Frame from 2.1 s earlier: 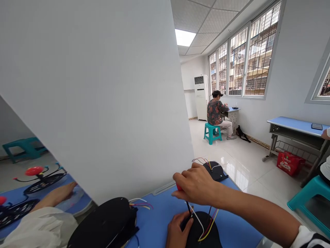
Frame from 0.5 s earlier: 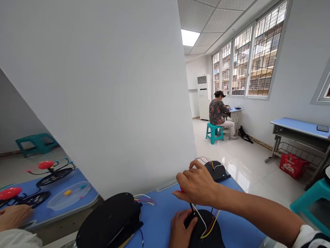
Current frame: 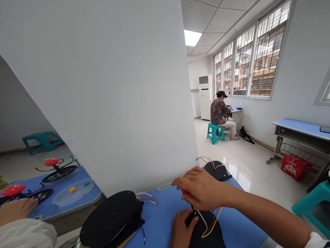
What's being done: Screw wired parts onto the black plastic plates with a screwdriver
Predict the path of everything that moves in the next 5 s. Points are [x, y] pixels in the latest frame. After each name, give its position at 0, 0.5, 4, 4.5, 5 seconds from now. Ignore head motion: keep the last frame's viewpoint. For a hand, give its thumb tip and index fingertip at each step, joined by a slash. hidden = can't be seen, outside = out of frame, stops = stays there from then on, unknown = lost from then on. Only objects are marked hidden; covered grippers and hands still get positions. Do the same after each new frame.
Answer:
red-handled screwdriver: [188, 196] [190, 195] [234, 207] [220, 195] [206, 191]
right hand: [180, 198]/[172, 186] [179, 192]/[183, 183] [228, 204]/[226, 197] [213, 190]/[211, 185] [197, 188]/[196, 180]

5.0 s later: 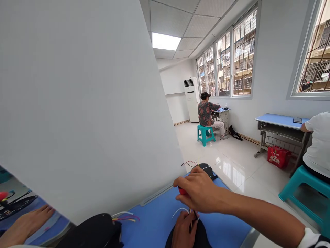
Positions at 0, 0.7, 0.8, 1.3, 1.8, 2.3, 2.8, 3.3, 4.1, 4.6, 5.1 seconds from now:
red-handled screwdriver: [187, 198] [191, 196] [190, 195] [187, 206] [185, 203] [186, 205] [186, 209] [189, 204] [192, 196] [187, 197] [186, 199]
right hand: [177, 197]/[176, 188] [180, 193]/[183, 187] [179, 193]/[181, 186] [181, 211]/[175, 202] [176, 208]/[177, 197] [179, 204]/[180, 199] [177, 216]/[177, 205] [182, 232]/[175, 226] [187, 199]/[181, 188] [178, 197]/[181, 189] [177, 204]/[173, 196]

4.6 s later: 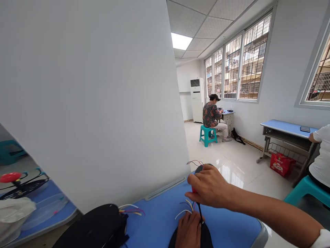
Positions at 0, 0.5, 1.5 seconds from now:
right hand: [188, 194]/[191, 187] [188, 201]/[183, 193] [189, 195]/[191, 188]

